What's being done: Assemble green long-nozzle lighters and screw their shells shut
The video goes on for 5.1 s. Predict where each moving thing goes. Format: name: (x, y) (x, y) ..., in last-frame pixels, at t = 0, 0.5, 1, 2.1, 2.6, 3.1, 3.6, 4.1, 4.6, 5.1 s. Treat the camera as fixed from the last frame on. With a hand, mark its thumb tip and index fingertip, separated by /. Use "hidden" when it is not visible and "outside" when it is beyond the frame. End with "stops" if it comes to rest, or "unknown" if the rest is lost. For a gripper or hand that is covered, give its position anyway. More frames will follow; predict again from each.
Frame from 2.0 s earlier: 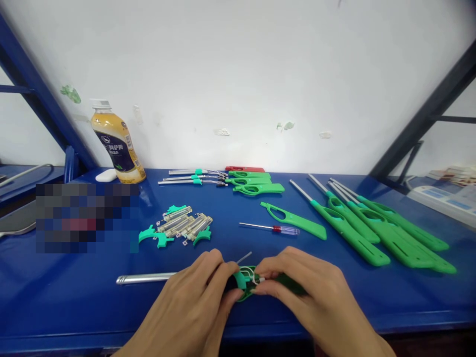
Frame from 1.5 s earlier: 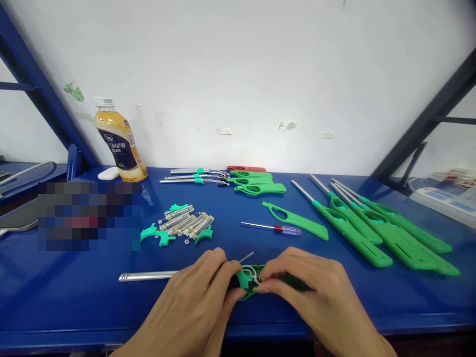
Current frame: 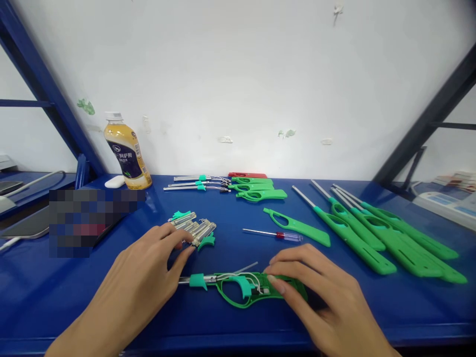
clear lighter gas tank: (205, 232) (206, 231) (208, 229) (283, 268) (278, 266) (274, 284) (272, 296) (278, 300) (276, 310) (293, 288)
small metal valve lever: hidden hidden hidden hidden hidden (242, 276) (244, 290) (246, 302) (247, 317) (272, 289)
left hand: (189, 245)/(191, 244) (192, 240)/(194, 242) (193, 237)/(196, 236) (188, 243)/(191, 250) (205, 254)/(207, 258) (240, 278)/(244, 285) (253, 293)/(245, 290) (252, 297)/(225, 299) unknown
right hand: (276, 276)/(269, 282) (277, 275)/(267, 277) (276, 277)/(263, 264) (281, 273)/(273, 264) (282, 273)/(263, 257) (285, 289)/(266, 289) (286, 293)/(268, 301) (291, 302)/(261, 302) (272, 307)/(259, 315) (309, 287)/(284, 271)

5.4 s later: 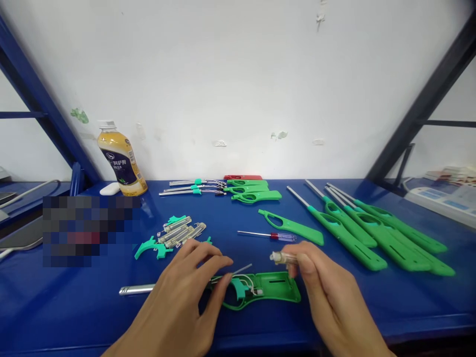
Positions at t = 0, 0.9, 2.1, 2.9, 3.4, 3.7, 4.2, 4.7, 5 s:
clear lighter gas tank: (288, 259) (267, 269) (271, 280) (284, 277) (283, 273) (284, 271) (285, 277) stops
small metal valve lever: (274, 257) (251, 268) (255, 286) (266, 277) (265, 272) (265, 272) (266, 274) stops
left hand: (222, 270)/(236, 266) (218, 278)/(234, 282) (236, 277)/(254, 273) (246, 275)/(258, 280) stops
right hand: (295, 257)/(281, 270) (259, 267)/(261, 285) (263, 274)/(260, 292) (277, 272)/(277, 290) (277, 272)/(274, 283) (282, 274)/(270, 273) (284, 280)/(273, 281) (280, 283)/(267, 285) (282, 283)/(268, 283)

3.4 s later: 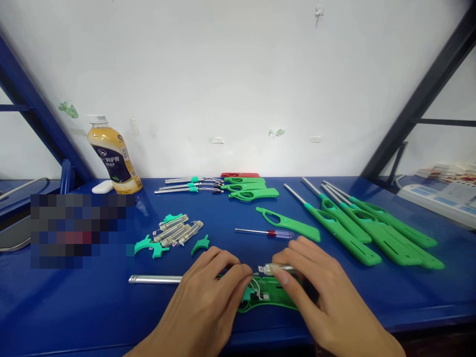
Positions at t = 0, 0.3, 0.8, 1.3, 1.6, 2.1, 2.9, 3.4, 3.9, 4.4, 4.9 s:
clear lighter gas tank: (281, 270) (282, 268) (283, 274) (282, 277) (282, 276) (281, 277) stops
small metal valve lever: (263, 270) (263, 269) (264, 271) (262, 274) (261, 273) (260, 275) stops
left hand: (243, 272)/(255, 277) (243, 272)/(255, 277) (243, 271)/(255, 277) (242, 272)/(255, 277) (242, 274)/(256, 280) (237, 275)/(253, 283) (232, 277)/(254, 282) (234, 277)/(255, 282) (243, 276)/(256, 281) (242, 274)/(255, 280) (237, 282)/(251, 288)
right hand: (275, 269)/(271, 280) (280, 271)/(268, 270) (282, 277)/(271, 278) (278, 280)/(265, 282) (280, 280)/(266, 281) (280, 281)/(264, 282) (277, 284)/(262, 282) (276, 287)/(262, 284) (276, 284)/(264, 285) (278, 278)/(269, 278) (279, 288)/(264, 281)

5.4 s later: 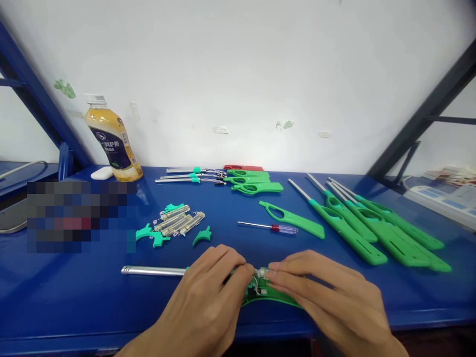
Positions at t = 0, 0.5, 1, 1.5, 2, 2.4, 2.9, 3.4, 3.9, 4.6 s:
left hand: (236, 276)/(256, 277) (236, 270)/(259, 277) (254, 286)/(254, 271) (247, 287)/(247, 285) (248, 291)/(250, 284) (250, 283)/(260, 283) (249, 290)/(254, 288) (249, 288)/(259, 281) (247, 289)/(255, 287) (247, 290)/(254, 290)
right hand: (282, 284)/(266, 279) (284, 277)/(270, 275) (280, 273)/(272, 268) (277, 280)/(263, 277) (274, 284)/(263, 283) (272, 282)/(266, 285) (270, 284)/(266, 286) (269, 282)/(268, 287) (270, 282)/(269, 287) (271, 280)/(263, 277)

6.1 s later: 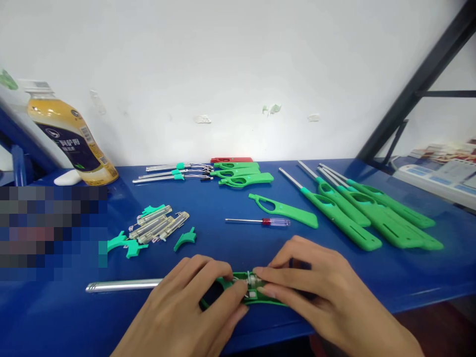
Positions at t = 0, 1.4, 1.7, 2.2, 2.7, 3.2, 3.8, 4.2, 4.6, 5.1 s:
green long-nozzle lighter body: (226, 289) (223, 292) (223, 293) (223, 292) (222, 292) (217, 296) stops
green lighter shell cover: (285, 210) (286, 214) (290, 213) (301, 210) (286, 227) (245, 292) stops
left hand: (233, 296)/(245, 289) (237, 300)/(240, 257) (238, 303)/(236, 252) (237, 302)/(233, 252) (235, 294)/(228, 249) (177, 281)/(192, 254) (183, 275)/(202, 275) (184, 277)/(203, 277) (182, 284)/(202, 275) (185, 282)/(202, 274)
right hand: (264, 286)/(244, 278) (300, 226)/(289, 216) (306, 225)/(293, 212) (312, 222)/(303, 205) (315, 247)/(301, 223) (300, 308)/(264, 287) (292, 308)/(259, 290) stops

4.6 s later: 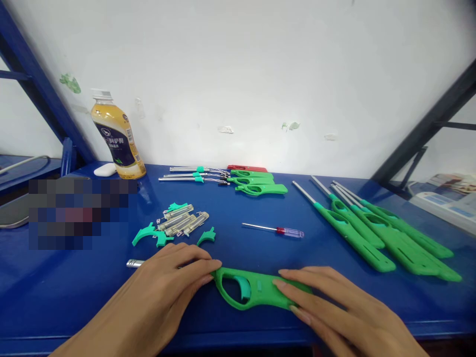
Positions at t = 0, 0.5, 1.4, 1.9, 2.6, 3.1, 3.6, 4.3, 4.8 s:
green long-nozzle lighter body: (239, 287) (239, 288) (239, 289) (240, 288) (255, 303) (260, 313) (264, 319) (242, 289) (229, 293)
green lighter shell cover: (262, 289) (262, 289) (261, 289) (262, 291) (280, 309) (286, 319) (292, 325) (270, 288) (258, 296)
left hand: (210, 273)/(222, 270) (211, 272)/(222, 269) (186, 282)/(219, 261) (182, 278)/(211, 268) (176, 302)/(232, 280) (187, 311)/(238, 284) (200, 326)/(241, 289) (204, 292)/(232, 272) (216, 283)/(230, 269)
right hand: (310, 311)/(279, 287) (309, 310)/(276, 288) (302, 307)/(272, 291) (268, 308)/(255, 294) (273, 333)/(254, 285) (277, 335)/(255, 290) (281, 347)/(257, 293) (281, 311)/(265, 283) (274, 304)/(261, 278)

